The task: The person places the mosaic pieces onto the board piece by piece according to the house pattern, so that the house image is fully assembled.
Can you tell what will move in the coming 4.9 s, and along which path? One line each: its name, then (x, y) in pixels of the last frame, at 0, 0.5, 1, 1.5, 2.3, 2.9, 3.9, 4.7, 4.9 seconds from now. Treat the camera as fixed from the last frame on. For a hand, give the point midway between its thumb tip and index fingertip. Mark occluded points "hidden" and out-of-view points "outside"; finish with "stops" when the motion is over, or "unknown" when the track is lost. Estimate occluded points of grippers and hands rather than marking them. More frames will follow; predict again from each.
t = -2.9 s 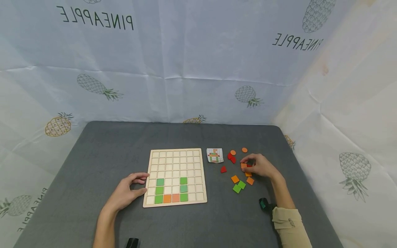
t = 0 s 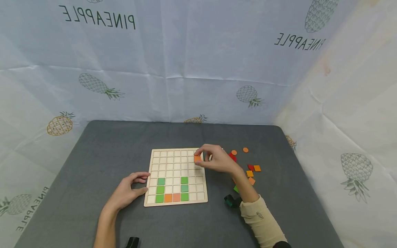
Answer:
light orange square tile: (197, 159) (180, 160) (163, 170) (161, 173) stops
right hand: (194, 162) (177, 164) (160, 174) (157, 176) (162, 169) (179, 160) (223, 157) (252, 160) (254, 162)

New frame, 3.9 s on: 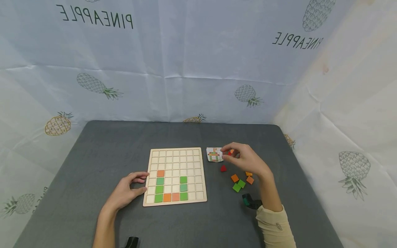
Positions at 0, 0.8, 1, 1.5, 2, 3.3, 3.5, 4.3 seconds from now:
orange square tile: (256, 167) (256, 167) (256, 167) (256, 167) (256, 167) (247, 160) (241, 158) (208, 159)
right hand: (222, 157) (251, 159) (253, 161) (255, 166) (255, 168) (247, 162) (240, 161) (206, 162)

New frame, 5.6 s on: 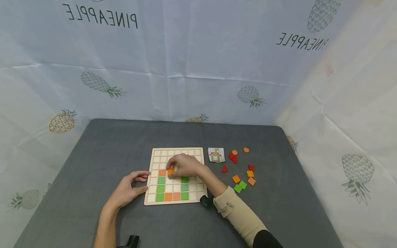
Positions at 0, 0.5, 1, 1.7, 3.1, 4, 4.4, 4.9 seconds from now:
right hand: (166, 176) (167, 176) (167, 175) (189, 166) (236, 179) (236, 183) (235, 183) (229, 179)

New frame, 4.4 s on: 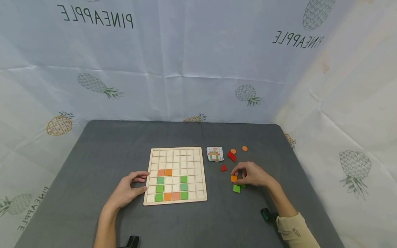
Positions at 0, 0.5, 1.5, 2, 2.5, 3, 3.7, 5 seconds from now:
orange square tile: (234, 178) (228, 174) (203, 165) (192, 166) (182, 170) (177, 172) stops
right hand: (234, 182) (228, 178) (202, 170) (190, 170) (179, 174) (174, 175) (176, 173) (239, 166)

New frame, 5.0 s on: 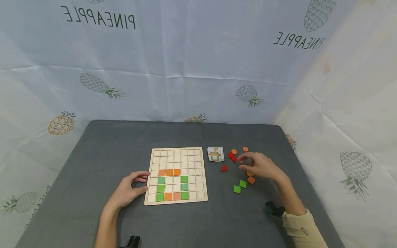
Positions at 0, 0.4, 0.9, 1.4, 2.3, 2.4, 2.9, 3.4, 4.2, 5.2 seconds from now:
orange square tile: (250, 174) (250, 174) (249, 173) (248, 172) (243, 167) (243, 167) (237, 164) (225, 162) (199, 164) (184, 172)
right hand: (240, 167) (250, 173) (251, 175) (250, 174) (245, 170) (244, 170) (238, 167) (226, 166) (198, 167) (183, 174)

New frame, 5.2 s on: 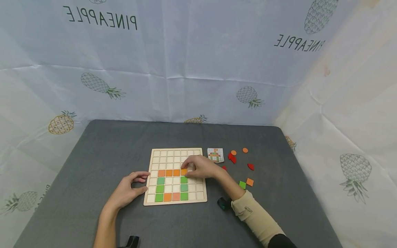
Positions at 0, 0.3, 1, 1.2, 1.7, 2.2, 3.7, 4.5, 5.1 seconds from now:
red mosaic piece: (234, 161) (234, 161) (234, 161) (234, 161) (234, 161) (234, 161) (234, 159) (222, 156) (203, 163)
right hand: (183, 174) (183, 174) (192, 169) (198, 167) (216, 160) (232, 160) (234, 162) (222, 158) (202, 166)

